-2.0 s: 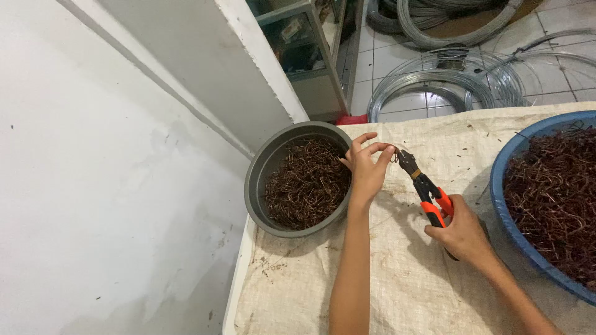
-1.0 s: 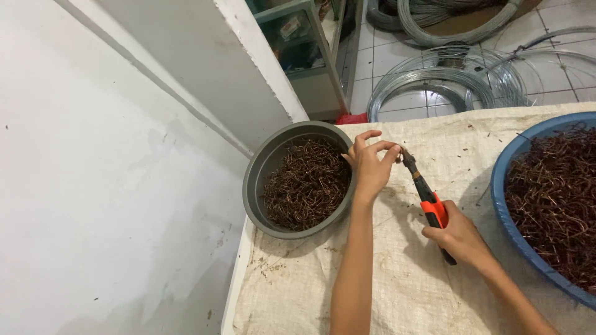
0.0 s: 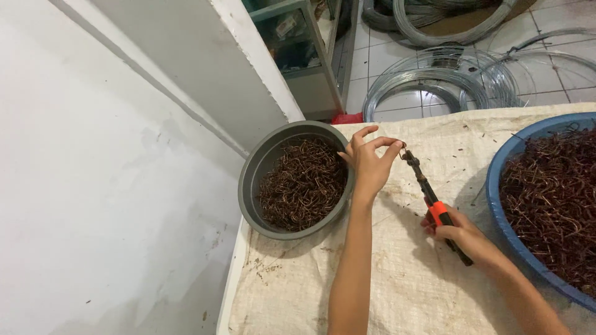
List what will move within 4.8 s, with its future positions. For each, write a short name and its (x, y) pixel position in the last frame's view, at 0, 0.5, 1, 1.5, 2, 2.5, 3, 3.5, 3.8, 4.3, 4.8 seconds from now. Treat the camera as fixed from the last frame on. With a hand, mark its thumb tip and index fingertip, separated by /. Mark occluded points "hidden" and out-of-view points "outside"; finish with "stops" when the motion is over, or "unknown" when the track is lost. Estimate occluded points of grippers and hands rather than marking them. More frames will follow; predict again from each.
orange and black wire cutters: (433, 201) (439, 199) (433, 203) (432, 203) (432, 201) (431, 201) (428, 202) (429, 205) (420, 215) (424, 215) (435, 223)
small bent rusty wire piece: (403, 152) (407, 153) (406, 154) (405, 153) (405, 154) (405, 154) (401, 155) (411, 154) (415, 161) (405, 166) hidden
left hand: (401, 144)/(400, 147) (405, 143)/(404, 150) (405, 145)/(404, 150) (405, 144)/(403, 151) (404, 145)/(402, 150) (405, 145)/(403, 151) (400, 147)/(399, 152) (409, 146)/(409, 153) (414, 151)/(414, 159) (407, 158)/(406, 161) (516, 142)/(514, 116)
right hand: (438, 235)/(424, 222) (444, 235)/(427, 221) (436, 239)/(425, 224) (436, 235)/(423, 222) (437, 238)/(424, 221) (436, 238)/(425, 225) (429, 235)/(423, 227) (429, 234)/(430, 232) (415, 244)/(413, 245) (419, 244)/(416, 239) (426, 240)/(418, 238)

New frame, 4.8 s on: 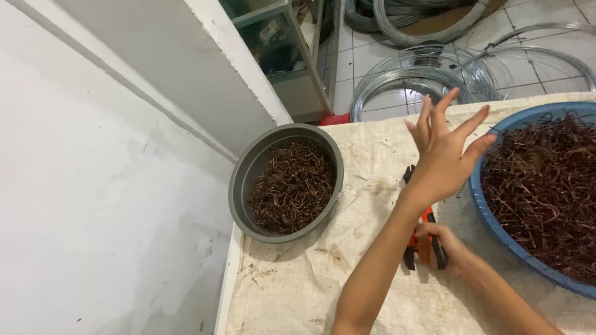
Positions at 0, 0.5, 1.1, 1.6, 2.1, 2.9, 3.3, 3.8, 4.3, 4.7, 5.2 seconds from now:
orange and black wire cutters: (424, 219) (409, 207) (393, 215) (400, 212) (400, 213) (426, 218) (426, 218) (424, 220) stops
small bent rusty wire piece: hidden hidden hidden hidden (302, 163) (385, 167) (386, 168) (390, 168) (390, 173) stops
left hand: (491, 136)/(489, 111) (347, 164)/(340, 153) (305, 173)/(300, 172) (299, 172)/(295, 171) (304, 163)/(299, 165) (384, 152)/(380, 155) (385, 153)/(381, 156) (390, 153)/(388, 157) (391, 159)/(389, 162) stops
right hand: (416, 236)/(409, 234) (408, 239)/(399, 233) (403, 248)/(387, 240) (409, 247)/(392, 236) (405, 247)/(391, 237) (426, 250)/(425, 238) (427, 249)/(423, 234) (424, 249)/(423, 244) stops

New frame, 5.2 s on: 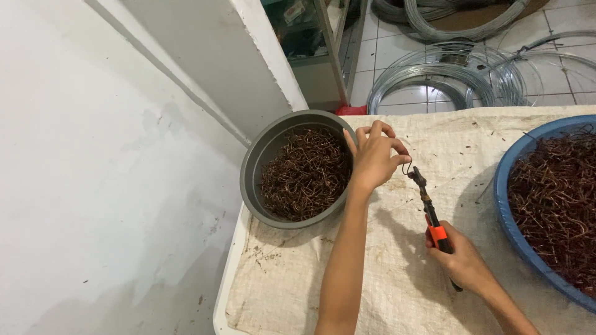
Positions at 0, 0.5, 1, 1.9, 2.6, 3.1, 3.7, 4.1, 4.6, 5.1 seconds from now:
orange and black wire cutters: (434, 221) (431, 221) (428, 218) (430, 217) (429, 214) (414, 208) (405, 216) stops
left hand: (411, 157)/(407, 160) (412, 156)/(409, 159) (421, 153)/(418, 155) (405, 149)/(398, 148) (422, 160)/(420, 149) (308, 179)/(305, 177) (322, 181)/(320, 176) (324, 179)/(323, 176) (322, 167)/(321, 168) (332, 170)/(333, 171)
right hand: (430, 251)/(430, 246) (424, 251)/(427, 247) (416, 246)/(416, 242) (422, 246)/(414, 237) (426, 244)/(410, 237) (416, 238)/(417, 230) (411, 247)/(418, 235) (412, 242)/(428, 221) stops

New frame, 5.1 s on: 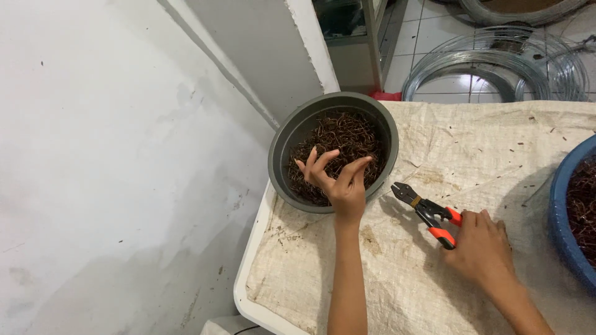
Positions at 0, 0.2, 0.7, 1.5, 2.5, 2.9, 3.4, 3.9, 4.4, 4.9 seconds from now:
orange and black wire cutters: (432, 212) (431, 215) (423, 216) (417, 213) (418, 213) (418, 213) (418, 214) (420, 213) (426, 210) (428, 212)
left hand: (367, 158)/(368, 160) (339, 150)/(337, 153) (347, 150)/(347, 133) (338, 140)/(336, 134) (330, 122)/(321, 125) (320, 138)/(307, 132) (369, 130)/(368, 124) (372, 128)/(372, 126) (385, 147)/(368, 138) (365, 141)/(357, 142)
right hand: (444, 245)/(460, 225) (442, 245)/(460, 225) (437, 248)/(446, 224) (424, 243)/(430, 219) (426, 246)/(432, 222) (425, 245)/(432, 218) (427, 245)/(431, 220) (427, 244)/(431, 219) (433, 242)/(434, 217) (434, 245)/(437, 216)

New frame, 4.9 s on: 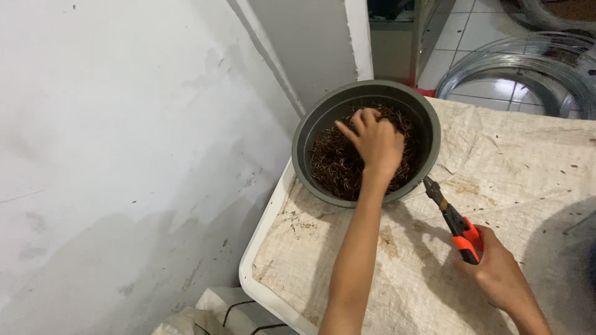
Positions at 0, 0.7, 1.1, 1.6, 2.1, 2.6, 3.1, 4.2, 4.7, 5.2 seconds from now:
orange and black wire cutters: (457, 224) (505, 231) (512, 235) (504, 237) (502, 234) (499, 234) (501, 235) (486, 244) (497, 246) (506, 247)
looped rusty wire piece: hidden (484, 146) (521, 163) (493, 161) (510, 169) (489, 171) (473, 170) (457, 186) (482, 191) (510, 177)
left hand: (403, 138)/(394, 138) (462, 156)/(456, 159) (495, 175)/(490, 175) (472, 167)/(466, 168) (481, 174)/(479, 176) (466, 169)/(464, 170) (455, 167)/(451, 166) (460, 177)/(464, 182) (485, 184)/(489, 176) (498, 194)/(485, 197)
right hand: (459, 261)/(466, 230) (486, 262)/(485, 229) (497, 269)/(485, 240) (490, 271)/(485, 242) (492, 268)/(482, 244) (491, 269)/(480, 243) (490, 271)/(489, 243) (488, 282)/(486, 261) (496, 276)/(498, 273) (496, 281)/(488, 275)

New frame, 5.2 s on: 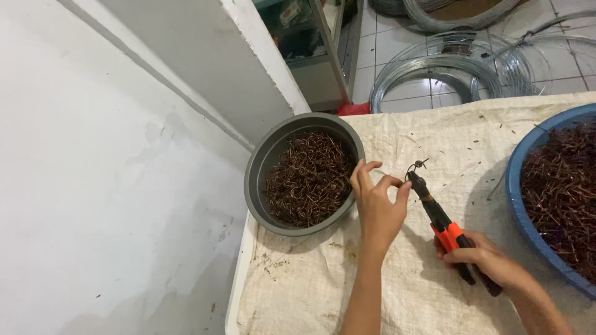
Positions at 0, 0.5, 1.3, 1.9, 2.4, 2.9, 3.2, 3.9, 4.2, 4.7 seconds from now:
orange and black wire cutters: (443, 225) (440, 232) (443, 212) (444, 218) (439, 219) (439, 222) (437, 224) (445, 203) (444, 199) (442, 199)
looped rusty wire piece: (414, 167) (403, 170) (405, 173) (410, 175) (398, 171) (399, 173) (404, 172) (415, 148) (418, 142) (413, 140)
left hand: (410, 184)/(404, 190) (393, 185)/(394, 194) (393, 188)/(393, 200) (408, 186)/(408, 179) (395, 176)/(397, 183) (398, 177)/(399, 190) (401, 177)/(402, 187) (412, 152)/(412, 160) (415, 147)/(415, 155) (412, 145)/(411, 156)
right hand: (445, 258)/(439, 255) (437, 264)/(436, 259) (443, 247)/(458, 220) (442, 249)/(452, 245) (432, 251)/(446, 231) (428, 250)/(427, 235) (428, 254)/(425, 236) (438, 234)/(431, 222) (439, 227)/(432, 218) (437, 225)/(437, 221)

